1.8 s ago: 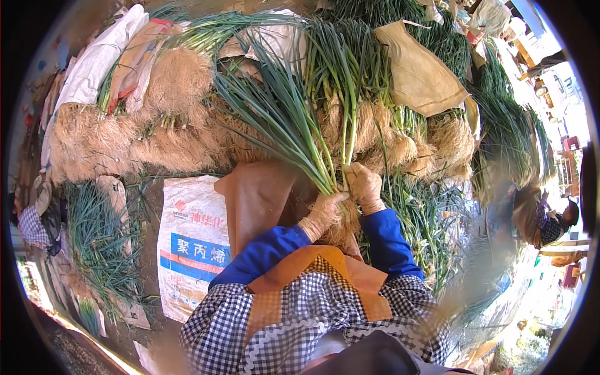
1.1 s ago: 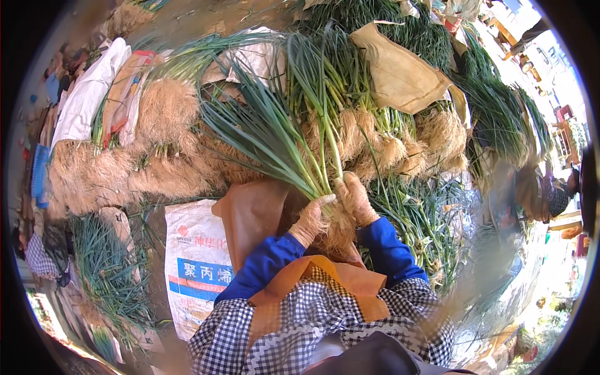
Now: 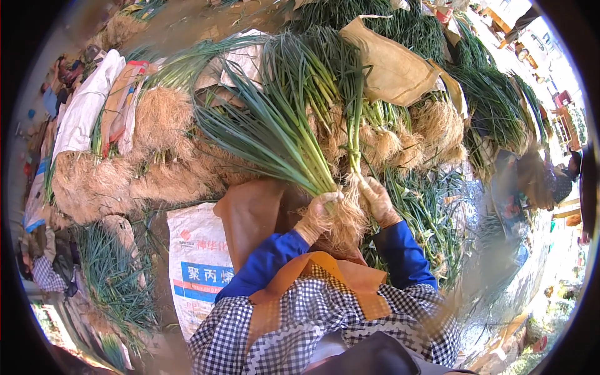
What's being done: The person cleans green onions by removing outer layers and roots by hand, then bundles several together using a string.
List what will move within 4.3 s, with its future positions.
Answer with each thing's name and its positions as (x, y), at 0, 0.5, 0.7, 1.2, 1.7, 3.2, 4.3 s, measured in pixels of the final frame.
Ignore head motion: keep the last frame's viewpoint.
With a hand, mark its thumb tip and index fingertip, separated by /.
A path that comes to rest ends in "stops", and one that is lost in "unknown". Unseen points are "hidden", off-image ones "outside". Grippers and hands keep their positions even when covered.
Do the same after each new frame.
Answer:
large bunch of green onions: (292, 157) (296, 153) (289, 155) (297, 167) (291, 169) (296, 168) (299, 174)
left hand: (330, 195)/(336, 187) (342, 192)/(349, 184) (331, 192)/(337, 186) (334, 211)/(338, 204) (327, 212)/(336, 208) (334, 217)/(342, 208) (347, 216)/(346, 210)
right hand: (360, 181)/(356, 179) (375, 194)/(367, 187) (419, 216)/(412, 209) (373, 180)/(368, 178) (339, 170)/(338, 175) (360, 206)/(360, 202) (355, 156)/(363, 165)

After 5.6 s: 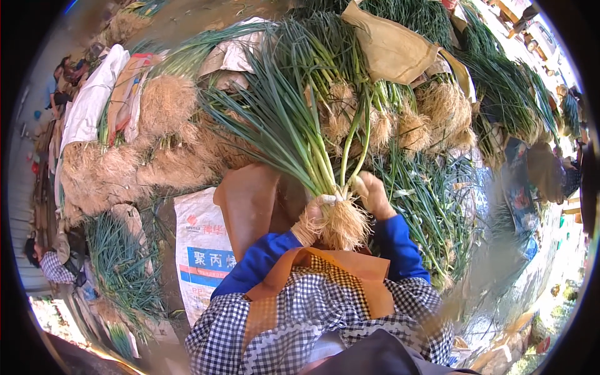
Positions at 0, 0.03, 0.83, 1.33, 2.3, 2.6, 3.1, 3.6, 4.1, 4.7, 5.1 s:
large bunch of green onions: (302, 155) (301, 157) (294, 157) (302, 157) (307, 148) (308, 123) (325, 122) (294, 112) (209, 100) (191, 144) (188, 157)
left hand: (332, 199)/(343, 193) (331, 199)/(343, 193) (323, 201)/(336, 195) (326, 198)/(337, 188) (342, 197)/(350, 196) (344, 166)/(360, 155) (357, 155)/(370, 146) (324, 148)/(336, 127) (158, 177)/(180, 140) (145, 236)/(160, 205) (144, 246)/(157, 217)
right hand: (352, 183)/(354, 189) (352, 192)/(357, 197) (338, 175)/(331, 183) (351, 186)/(347, 180) (340, 168)/(352, 164) (384, 168)/(375, 153) (413, 222)/(409, 213) (369, 197)/(386, 172) (280, 249)/(278, 261) (210, 239)/(207, 246) (364, 175)/(372, 164)

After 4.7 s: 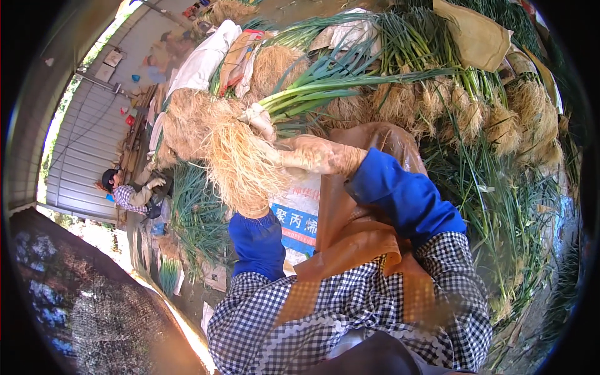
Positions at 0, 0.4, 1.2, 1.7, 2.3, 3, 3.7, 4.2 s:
large bunch of green onions: (291, 99) (288, 110) (211, 158) (207, 253) (298, 257) (297, 262) (282, 251) (280, 244)
white woven sack with blue and red print: (295, 214) (295, 214) (295, 214) (295, 214) (295, 214) (295, 214) (267, 206) (285, 217)
left hand: (225, 135)/(246, 114) (222, 144)/(241, 126) (142, 200)/(156, 174) (226, 263)/(221, 249) (342, 280)/(340, 278) (340, 280)/(340, 280) (327, 256)/(328, 261) (306, 307)/(304, 325)
right hand: (280, 150)/(278, 165) (448, 155)/(458, 147) (497, 151)/(496, 154) (490, 99)/(485, 107) (397, 85)/(393, 86) (330, 167)/(329, 158) (270, 140)/(276, 139) (294, 149)/(288, 142)

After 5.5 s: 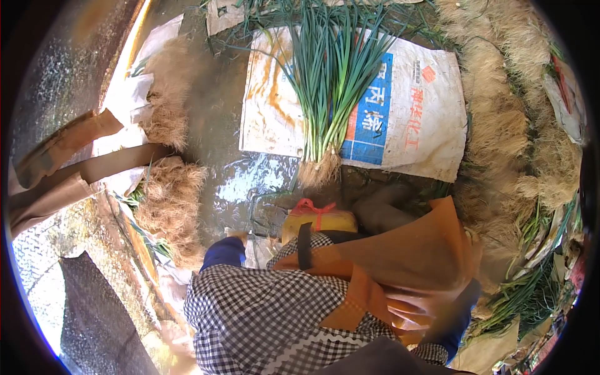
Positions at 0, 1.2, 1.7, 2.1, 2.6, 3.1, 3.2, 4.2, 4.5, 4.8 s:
large bunch of green onions: (328, 98) (332, 90) (328, 95) (324, 86) (331, 78) (376, 114) stops
small bunch of green onions: hidden hidden hidden hidden hidden (499, 296) (496, 304) (488, 307) (456, 298) (457, 294)
left hand: (248, 230)/(249, 224) (333, 153)/(331, 145) (330, 146)/(322, 132) (325, 146)/(328, 133) (335, 123)/(331, 117) (474, 212)/(481, 205) (477, 267)/(481, 265) (452, 297)/(450, 295) (416, 299)/(416, 301) (419, 293)/(419, 293)
right hand: (466, 237)/(466, 231) (469, 268)/(467, 263) (464, 282)/(461, 277) (469, 273)/(470, 267) (465, 290)/(466, 284) (485, 302)/(482, 304) (482, 311)/(479, 312) (465, 314)/(465, 303) (436, 307)/(440, 300) (445, 301)/(439, 299)

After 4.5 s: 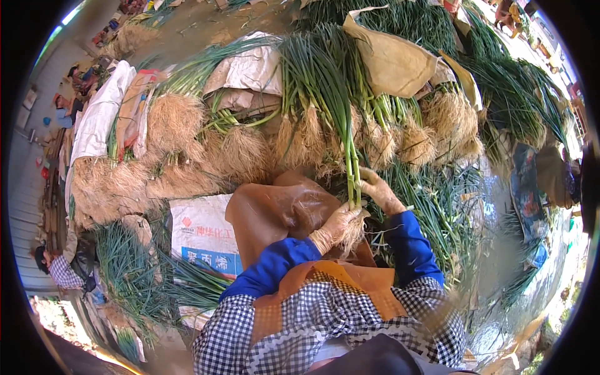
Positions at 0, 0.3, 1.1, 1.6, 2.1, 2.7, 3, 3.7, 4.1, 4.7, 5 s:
small bunch of green onions: (347, 150) (345, 149) (344, 140) (340, 143) (338, 137) (336, 140) (339, 137) (299, 115) (329, 152) (324, 143) (325, 144)
left hand: (358, 208)/(366, 203) (353, 204)/(357, 200) (349, 204)/(348, 191) (342, 200)/(347, 198) (331, 192)/(332, 189) (340, 199)/(334, 194) (343, 192)/(345, 190) (302, 164)/(313, 158) (352, 198)/(355, 191) (349, 198)/(348, 191) (338, 192)/(343, 195)
right hand: (358, 180)/(358, 170) (355, 163)/(358, 170) (338, 191)/(345, 191) (351, 166)/(341, 168) (388, 198)/(389, 198) (336, 198)/(340, 208) (369, 190)/(366, 188) (350, 106)/(362, 107) (362, 189)/(359, 190) (342, 157)/(341, 152) (348, 145)/(339, 153)

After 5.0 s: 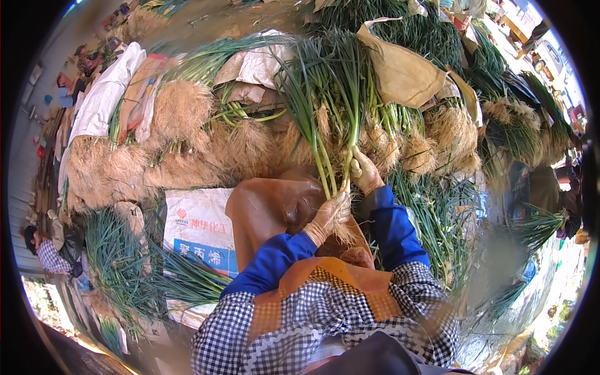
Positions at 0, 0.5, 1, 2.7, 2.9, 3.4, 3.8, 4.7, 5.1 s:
small bunch of green onions: (332, 145) (338, 146) (332, 150) (332, 148) (335, 145) (325, 142) (318, 148) (340, 159) (338, 155)
left hand: (341, 194)/(346, 197) (335, 186)/(342, 187) (342, 194)/(345, 192) (341, 190)/(346, 187) (337, 187)/(342, 184) (341, 195)/(350, 190) (349, 199)/(349, 194) (360, 212)/(361, 206) (355, 210)/(356, 207)
right hand: (355, 148)/(345, 155) (408, 223)/(413, 224) (358, 160)/(353, 169) (382, 211)/(385, 207) (360, 175)/(358, 179) (363, 149)/(367, 150) (382, 174)/(383, 175) (397, 208)/(400, 203) (362, 198)/(373, 203)

